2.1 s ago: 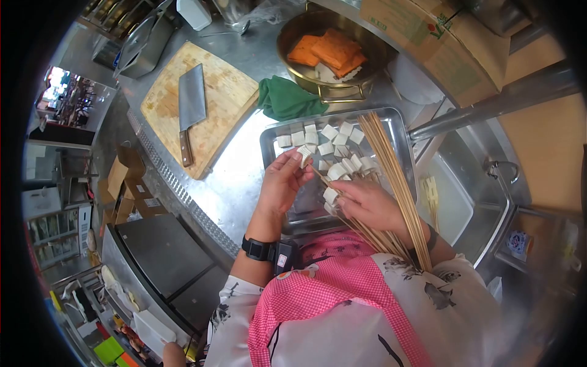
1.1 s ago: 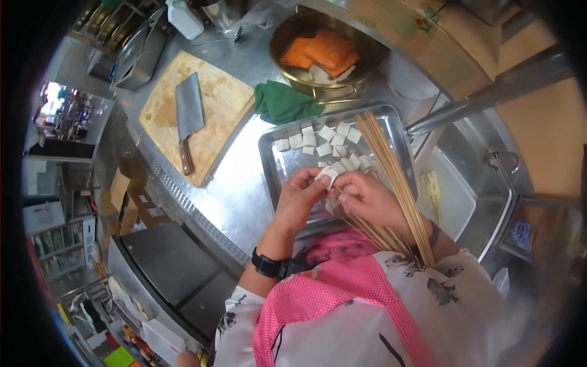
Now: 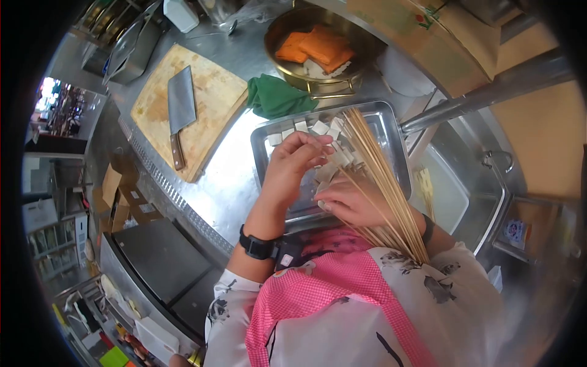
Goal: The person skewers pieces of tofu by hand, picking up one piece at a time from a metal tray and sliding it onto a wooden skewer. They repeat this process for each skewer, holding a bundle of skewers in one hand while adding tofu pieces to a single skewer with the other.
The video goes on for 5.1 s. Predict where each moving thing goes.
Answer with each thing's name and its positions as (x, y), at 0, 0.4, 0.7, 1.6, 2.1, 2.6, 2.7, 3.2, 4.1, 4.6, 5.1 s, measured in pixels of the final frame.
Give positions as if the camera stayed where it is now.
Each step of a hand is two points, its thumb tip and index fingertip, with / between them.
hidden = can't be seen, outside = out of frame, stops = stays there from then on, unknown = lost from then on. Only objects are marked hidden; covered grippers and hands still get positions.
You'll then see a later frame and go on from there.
bundle of wooden skewers: (386, 182) (386, 179) (388, 177) (393, 181) (392, 181) (392, 181) (392, 181) (391, 180) (406, 184) stops
white tofu piece: (275, 139) (275, 139) (273, 136) (291, 144) (289, 145) (295, 147) (299, 149) (319, 165) hidden hidden hidden
wooden skewer: (367, 197) (347, 204) (342, 199) (352, 204) (347, 201) (347, 198) (347, 198) (348, 198) hidden hidden hidden
wooden skewer: hidden hidden hidden hidden hidden hidden hidden hidden hidden (373, 195) (358, 210)
left hand: (316, 144)/(317, 144) (292, 164)/(297, 158) (275, 150)/(276, 135) (283, 144)/(289, 142) (282, 144)/(287, 143) (288, 147)/(293, 143) (294, 149)/(298, 146) (315, 163)/(318, 161) (369, 140)/(364, 128) (334, 149)/(334, 150) (311, 162)/(318, 164)
right hand: (330, 206)/(321, 197) (332, 199)/(325, 189) (332, 199)/(327, 188) (336, 197)/(330, 187) (336, 197)/(329, 187) (338, 195)/(332, 185) (339, 194)/(332, 184) (338, 192)/(332, 181) (352, 208)/(351, 202) (353, 198)/(347, 192) (352, 198)/(347, 190)

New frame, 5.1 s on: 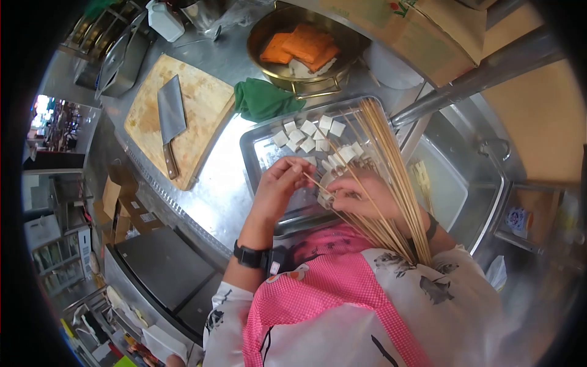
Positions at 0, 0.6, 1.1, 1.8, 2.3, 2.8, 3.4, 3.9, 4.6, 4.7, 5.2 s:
bundle of wooden skewers: (397, 179) (400, 178) (398, 179) (399, 179) (399, 179) (398, 179) (400, 175) (398, 175) (407, 173) (409, 172) (402, 172)
white tofu piece: (310, 162) (304, 162) (292, 148) (299, 149) (303, 152) (322, 165) (326, 174) hidden hidden hidden hidden
wooden skewer: (347, 209) (349, 199) (348, 198) (348, 197) (349, 198) (349, 198) (354, 203) hidden hidden hidden hidden
wooden skewer: (365, 193) (360, 186) (356, 185) (358, 187) (357, 186) (357, 187) (367, 184) (370, 182) (356, 199) (357, 197) (349, 192)
left hand: (297, 164)/(304, 165) (308, 163)/(300, 158) (283, 147)/(286, 145) (291, 148)/(294, 143) (300, 152)/(304, 147) (317, 165)/(322, 162) (322, 172)/(322, 172) (315, 168)/(308, 150) (330, 176)/(336, 153) (320, 172)/(326, 153) (299, 143)/(286, 144)
right hand: (339, 198)/(334, 190) (344, 196)/(335, 180) (343, 195)/(334, 181) (341, 195)/(336, 180) (341, 195)/(335, 180) (342, 195)/(334, 180) (348, 176)/(338, 157) (350, 165)/(339, 161) (349, 189)/(328, 179) (348, 191)/(328, 177) (341, 189)/(326, 170)

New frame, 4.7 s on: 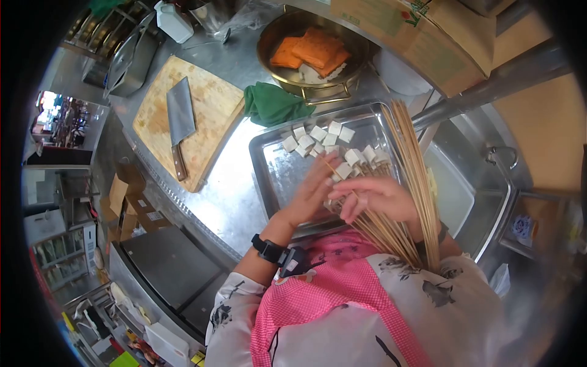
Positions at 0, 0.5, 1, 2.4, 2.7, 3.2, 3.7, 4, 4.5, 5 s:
bundle of wooden skewers: (417, 182) (410, 182) (409, 186) (405, 186) (405, 186) (407, 185) (404, 190) (395, 190) (402, 185) (396, 183)
white tofu piece: (303, 150) (304, 146) (296, 155) (319, 164) (329, 172) (332, 178) (333, 173) hidden hidden hidden
wooden skewer: (365, 206) (358, 200) (360, 205) (360, 208) (363, 210) (365, 217) (366, 216) hidden hidden hidden
wooden skewer: hidden hidden hidden hidden hidden hidden hidden hidden (358, 215) (341, 203)
left hand: (329, 179)/(335, 160) (308, 149)/(296, 149) (295, 162)/(296, 153) (316, 164)/(319, 159) (328, 172)/(329, 167) (332, 180)/(329, 176) (327, 178)/(321, 166) (343, 142)/(344, 137) (306, 177)/(308, 177) (294, 143)/(281, 139)
right hand: (357, 199)/(337, 185) (349, 197)/(335, 177) (348, 197)/(334, 177) (346, 194)/(333, 183) (348, 192)/(344, 185) (345, 197)/(344, 190) (341, 220)/(335, 215) (336, 217)/(331, 211) (345, 198)/(334, 194) (337, 209)/(332, 198)

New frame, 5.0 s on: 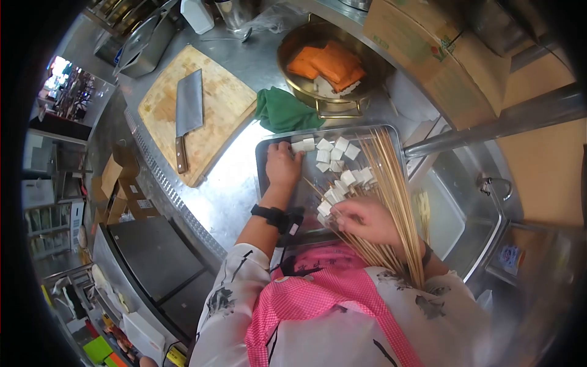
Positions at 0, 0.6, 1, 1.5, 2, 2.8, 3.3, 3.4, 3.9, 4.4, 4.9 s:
white tofu piece: (296, 147) (292, 163) (302, 170) (302, 170) (316, 180) (336, 189) hidden hidden hidden hidden hidden
wooden skewer: (344, 217) (346, 219) (348, 219) (348, 219) (349, 218) (365, 228) hidden hidden hidden hidden hidden
wooden skewer: hidden hidden hidden hidden hidden hidden hidden hidden (383, 220) (359, 230) (357, 225)
left hand: (301, 153)/(288, 147) (285, 162)/(289, 158) (293, 167)/(297, 164) (295, 169)/(297, 164) (312, 181)/(312, 173) (331, 195)/(328, 188) (366, 155)/(365, 154) (371, 156)/(369, 156) (353, 167)/(351, 168) (321, 190)/(318, 190) (317, 155)/(311, 150)
right hand: (341, 222)/(336, 211) (340, 223)/(335, 212) (344, 219)/(335, 211) (341, 222)/(338, 213) (343, 220)/(338, 213) (348, 229)/(344, 221) (343, 231)/(339, 226) (344, 231)/(340, 225) (347, 222)/(338, 216) (355, 207)/(342, 211) (349, 215)/(336, 204)

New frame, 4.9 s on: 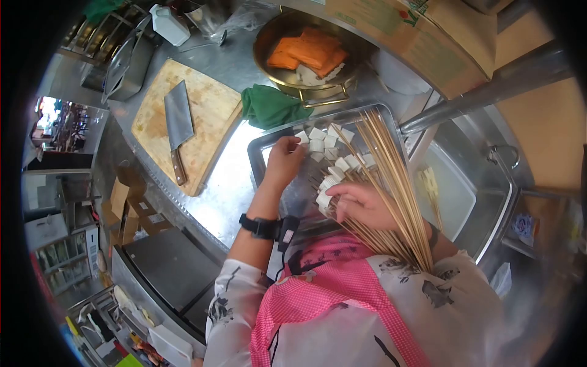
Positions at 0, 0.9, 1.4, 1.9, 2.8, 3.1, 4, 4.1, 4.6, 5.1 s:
bundle of wooden skewers: (399, 188) (399, 194) (402, 196) (402, 197) (399, 194) (398, 194) (399, 194) (400, 193) (404, 190) (413, 180)
white tofu piece: hidden (340, 154) (321, 168) (302, 182) (292, 164) (299, 167) (327, 185) (325, 185) (330, 183) (316, 186)
wooden skewer: (369, 174) (377, 184) (371, 201) (360, 206) (354, 207) (353, 207) (356, 204) (357, 195) (361, 200) (355, 186)
left hand: (307, 146)/(301, 141) (345, 137)/(349, 141) (315, 158)/(316, 164) (296, 170)/(307, 169) (284, 163)/(294, 156) (291, 165)/(298, 159) (318, 180)/(323, 177) (317, 180)/(322, 178) (332, 180)/(330, 182) (299, 161)/(309, 160)
right hand: (344, 205)/(329, 195) (339, 209)/(327, 198) (341, 198)/(328, 196) (340, 201)/(330, 202) (337, 210)/(330, 205) (338, 208)/(331, 206) (340, 196)/(335, 195) (350, 182)/(342, 175) (344, 195)/(348, 171) (355, 193)/(346, 157)

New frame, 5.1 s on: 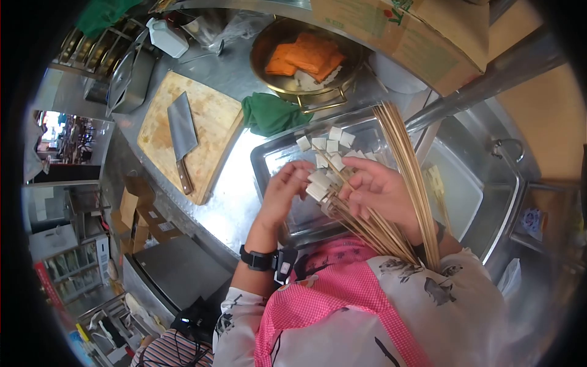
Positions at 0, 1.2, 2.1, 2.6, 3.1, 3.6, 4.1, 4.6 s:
bundle of wooden skewers: (412, 182) (398, 200) (399, 197) (398, 197) (398, 196) (431, 210) (429, 209) (436, 211)
white tofu piece: (304, 143) (283, 175) (288, 176) (301, 183) (316, 194) (354, 177) hidden hidden
wooden skewer: (353, 190) (342, 227) (343, 223) (344, 221) (348, 224) (379, 215) hidden hidden
wooden skewer: hidden hidden hidden hidden hidden hidden (404, 193) (398, 230)
left hand: (298, 168)/(309, 166) (271, 173)/(282, 169) (280, 177)/(288, 171) (297, 184)/(302, 179) (312, 194)/(316, 191) (354, 181)/(354, 178) (378, 159)/(375, 155) (364, 181)/(362, 177)
right hand: (353, 197)/(344, 161) (336, 223)/(318, 210) (339, 220)/(323, 206) (341, 218)/(325, 205) (341, 216)/(338, 207) (372, 215)/(367, 206) (364, 238)/(360, 234) (384, 211)/(367, 207)

